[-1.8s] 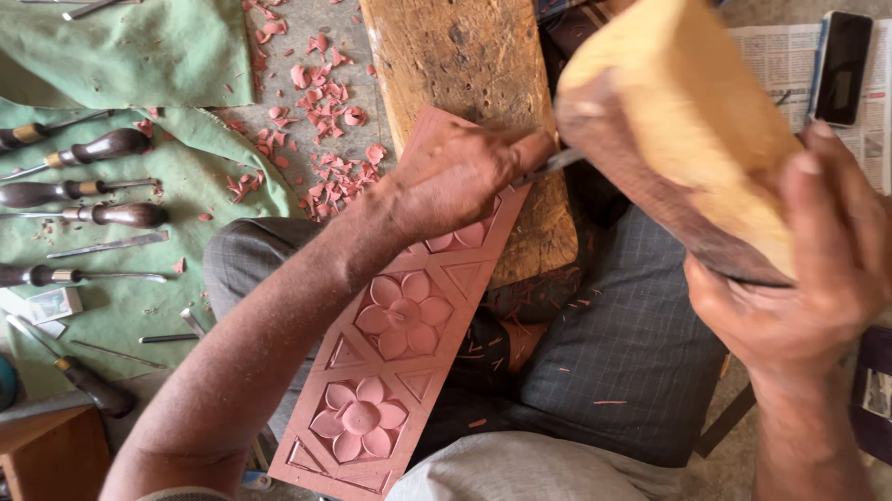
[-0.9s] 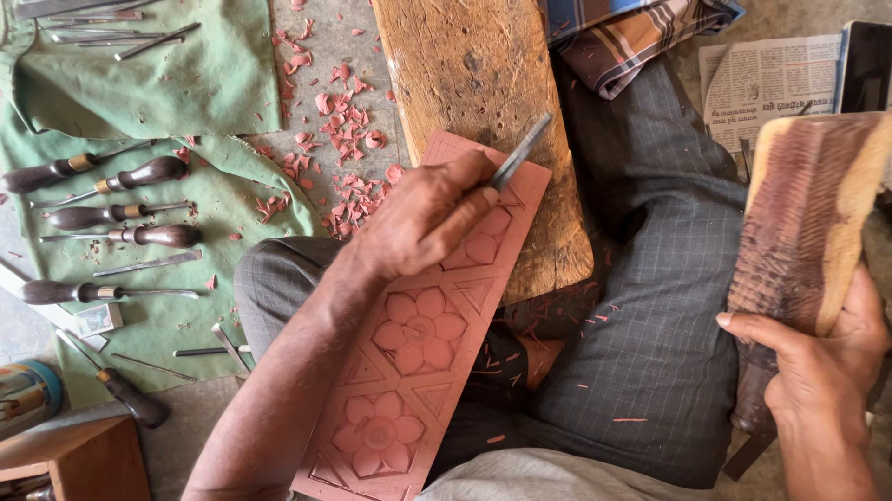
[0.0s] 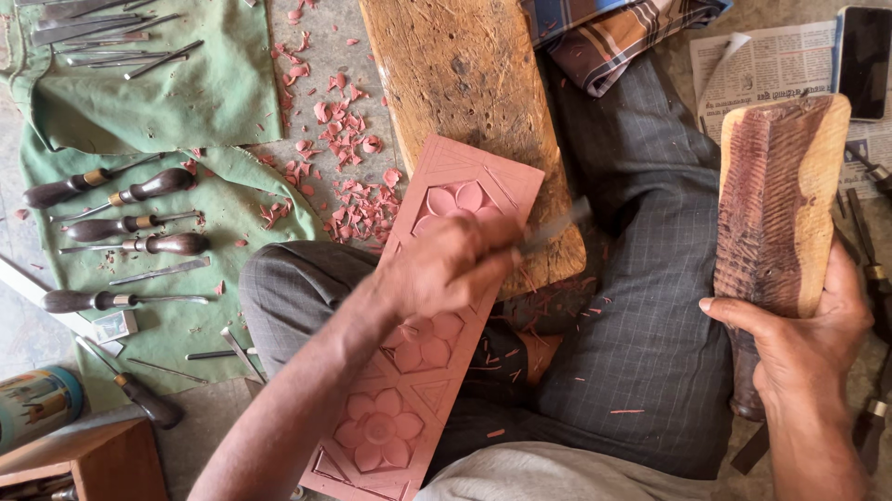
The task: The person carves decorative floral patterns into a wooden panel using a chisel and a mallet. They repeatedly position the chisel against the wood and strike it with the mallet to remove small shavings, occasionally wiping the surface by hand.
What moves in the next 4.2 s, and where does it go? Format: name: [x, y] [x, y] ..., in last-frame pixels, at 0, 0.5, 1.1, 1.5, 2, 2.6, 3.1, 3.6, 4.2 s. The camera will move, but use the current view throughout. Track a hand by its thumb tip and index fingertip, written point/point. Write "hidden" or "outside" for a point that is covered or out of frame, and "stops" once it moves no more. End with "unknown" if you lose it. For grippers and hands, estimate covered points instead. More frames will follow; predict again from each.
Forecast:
two-tone wooden mallet: [776, 234] [771, 232] [774, 221] [723, 192] [607, 110] [637, 108] [672, 100] [612, 109] [721, 105]
steel chisel: [546, 234] [441, 113] [509, 129] [517, 147] [517, 150] [523, 153] [520, 156] [538, 176] [520, 165]
left hand: [511, 260]/[516, 250] [469, 150]/[465, 130] [482, 151]/[495, 133] [476, 165]/[501, 141] [473, 152]/[504, 139] [479, 167]/[508, 145] [470, 177]/[510, 149] [489, 164]/[519, 155] [478, 175]/[515, 154]
right hand: [712, 294]/[783, 217] [708, 294]/[776, 220] [714, 284]/[784, 210] [699, 278]/[789, 181] [663, 159]/[666, 115] [663, 194]/[718, 111] [669, 191]/[763, 88] [657, 164]/[686, 115] [682, 206]/[757, 103]

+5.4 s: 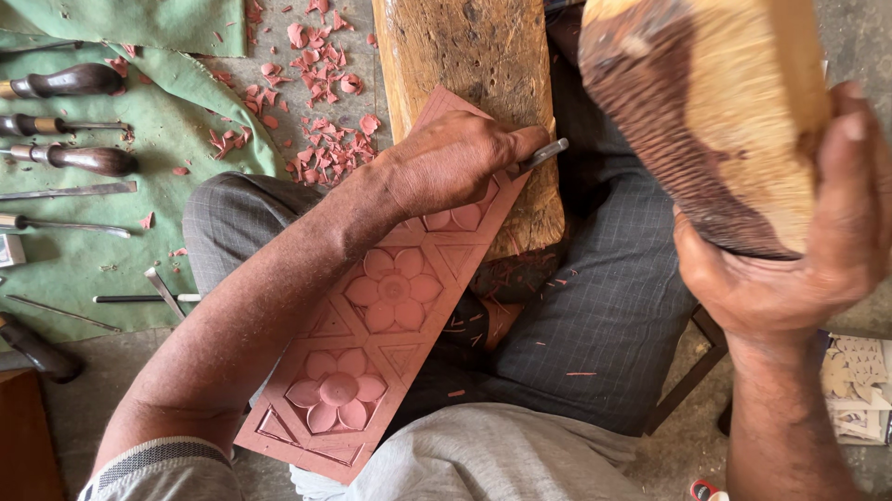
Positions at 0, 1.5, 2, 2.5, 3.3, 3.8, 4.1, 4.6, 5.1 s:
two-tone wooden mallet: [718, 125] [802, 191] [793, 210] [801, 179] [792, 148] [762, 128] [714, 142] [790, 171] [783, 179]
steel chisel: [537, 157] [571, 105] [580, 112] [577, 110] [574, 116] [568, 119] [557, 124] [501, 108] [571, 130]
left hand: [488, 169]/[533, 148] [546, 113]/[554, 115] [535, 126]/[556, 118] [534, 126]/[553, 117] [535, 131]/[549, 123] [525, 133]/[550, 124] [510, 129]/[539, 127] [486, 137]/[490, 126] [538, 145]/[556, 132]
right hand: [703, 184]/[836, 132] [689, 280]/[809, 212] [694, 276]/[795, 202] [701, 259]/[809, 174] [716, 191]/[779, 141] [697, 208]/[814, 130] [676, 213]/[796, 142] [703, 256]/[762, 233] [684, 260]/[816, 181]

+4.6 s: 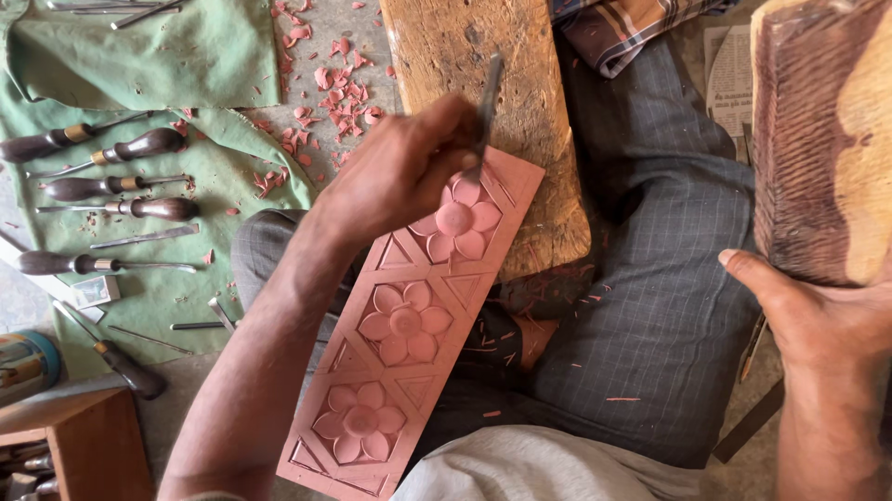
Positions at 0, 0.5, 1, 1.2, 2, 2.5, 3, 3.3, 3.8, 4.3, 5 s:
two-tone wooden mallet: [825, 153] [803, 165] [784, 164] [783, 161] [774, 146] [753, 149] [735, 152] [748, 149] [794, 151] [697, 163] [807, 238]
steel chisel: [484, 122] [564, 135] [562, 136] [560, 135] [564, 145] [557, 146] [559, 148] [557, 147] [557, 149] [558, 170] [542, 234]
left hand: [473, 152]/[475, 141] [533, 153]/[548, 139] [534, 154]/[544, 143] [532, 155]/[547, 143] [526, 157]/[537, 155] [521, 160]/[536, 152] [531, 165]/[536, 154] [529, 167]/[537, 152] [527, 167]/[543, 151] [512, 166]/[532, 166] [518, 274]/[525, 246]
right hand: [731, 255]/[798, 225] [699, 261]/[841, 165] [691, 250]/[814, 156] [690, 249]/[817, 153] [707, 213]/[804, 143] [685, 233]/[815, 152] [678, 244]/[806, 150] [677, 237]/[814, 141] [697, 241]/[803, 167] [695, 231]/[797, 153] [743, 305]/[793, 262]

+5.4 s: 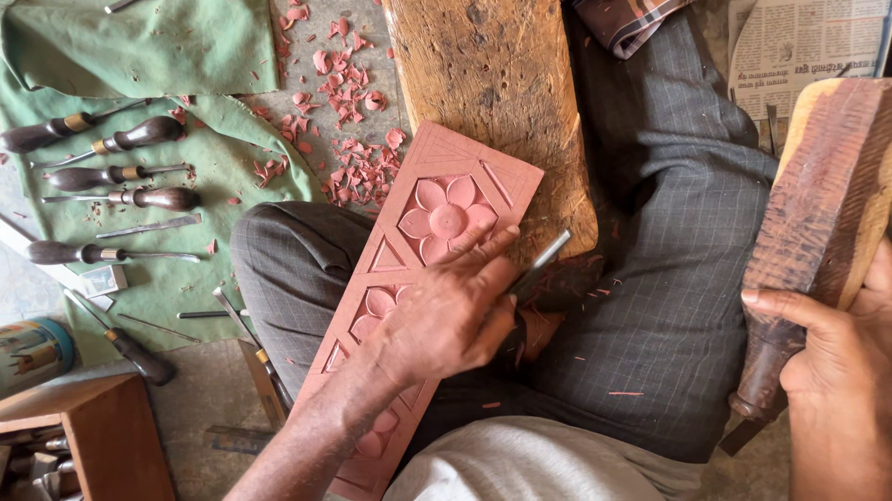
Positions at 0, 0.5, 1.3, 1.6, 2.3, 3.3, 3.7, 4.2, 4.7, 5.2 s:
two-tone wooden mallet: [819, 234] [812, 231] [807, 225] [803, 229] [797, 231] [788, 230] [788, 225] [784, 215] stops
steel chisel: [534, 270] [577, 375] [534, 377] [470, 374] [466, 371] [565, 322] [423, 219] [463, 189] [468, 188] [476, 192]
pink panel with carved flowers: [400, 312] [400, 312] [400, 312] [386, 315] [358, 286] stops
left hand: [511, 311]/[518, 277] [556, 395]/[543, 386] [496, 367]/[504, 343] [417, 370]/[444, 307] [433, 367]/[441, 330] [551, 348]/[547, 324] [456, 232]/[448, 217] [485, 200]/[465, 192] [487, 201]/[469, 205] [487, 202]/[470, 212]
right hand: [756, 294]/[820, 243] [751, 278]/[811, 221] [740, 279]/[797, 226] [737, 280]/[794, 230] [731, 288]/[791, 240] [728, 286]/[790, 231] [728, 286]/[792, 233] [728, 282]/[770, 242] [729, 279]/[769, 243] [718, 284]/[790, 226]

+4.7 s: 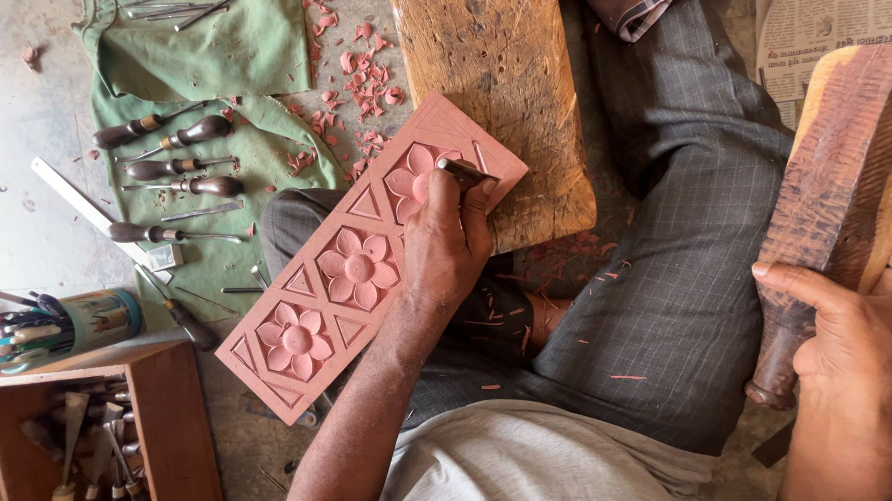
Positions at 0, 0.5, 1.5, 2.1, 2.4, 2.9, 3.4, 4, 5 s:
two-tone wooden mallet: [833, 202] [822, 195] [554, 95] [596, 139] [616, 139] [592, 146] [623, 128] [619, 134] [794, 161]
steel chisel: [466, 171] [476, 175] hidden hidden hidden hidden hidden hidden [390, 186]
left hand: [484, 183]/[467, 187] [487, 186]/[470, 195] [479, 202]/[477, 200] [478, 196]/[475, 179] [480, 189]/[473, 173] [480, 195]/[474, 190] [482, 181]/[475, 167] [482, 190]/[476, 187] [419, 188]/[409, 184]
right hand: [767, 270]/[820, 231] [740, 270]/[830, 205] [655, 174]/[790, 68] [621, 168]/[621, 137] [681, 164]/[674, 141] [623, 173]/[625, 138] [700, 153]/[693, 134] [695, 161]/[695, 139] [747, 262]/[867, 165]

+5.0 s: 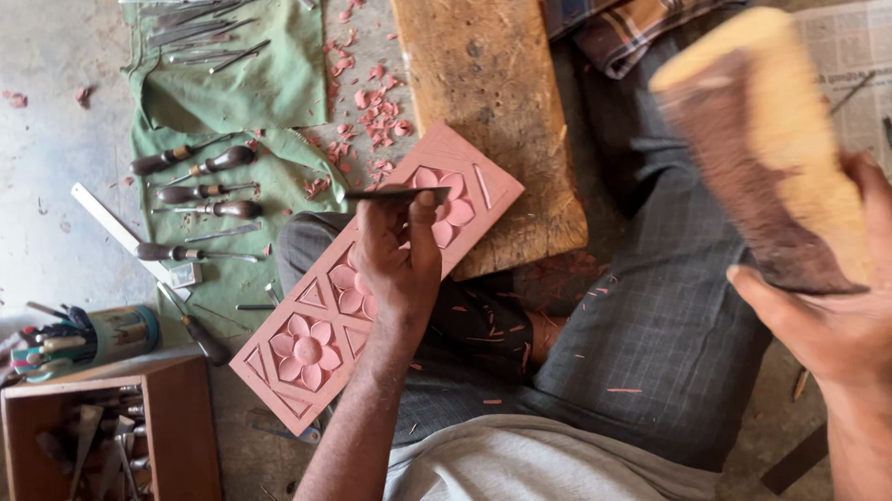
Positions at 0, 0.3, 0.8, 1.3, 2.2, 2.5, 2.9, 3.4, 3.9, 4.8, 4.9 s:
two-tone wooden mallet: [767, 167] [785, 192] [749, 191] [654, 105] [586, 109] [564, 113] [609, 109] [551, 128] [529, 121] [663, 158] [663, 156]
steel chisel: [397, 195] [439, 166] [461, 159] [470, 158] [471, 164] [474, 166] [483, 162] [481, 178] [477, 176] stops
left hand: [424, 197]/[415, 194] [457, 179]/[443, 169] [480, 178]/[465, 174] [483, 181]/[470, 178] [485, 190]/[479, 179] [489, 183]/[476, 185] [489, 188]/[482, 173] [488, 189]/[477, 191] [490, 197]/[488, 177] [488, 190]/[477, 184] [488, 191]/[479, 182]
right hand: [731, 263]/[829, 168] [723, 282]/[791, 184] [697, 273]/[770, 167] [661, 193]/[716, 59] [665, 164]/[631, 92] [665, 160]/[634, 77] [641, 155]/[597, 101] [649, 169]/[610, 105] [629, 152]/[593, 102] [713, 225]/[746, 142] [712, 229]/[747, 146]

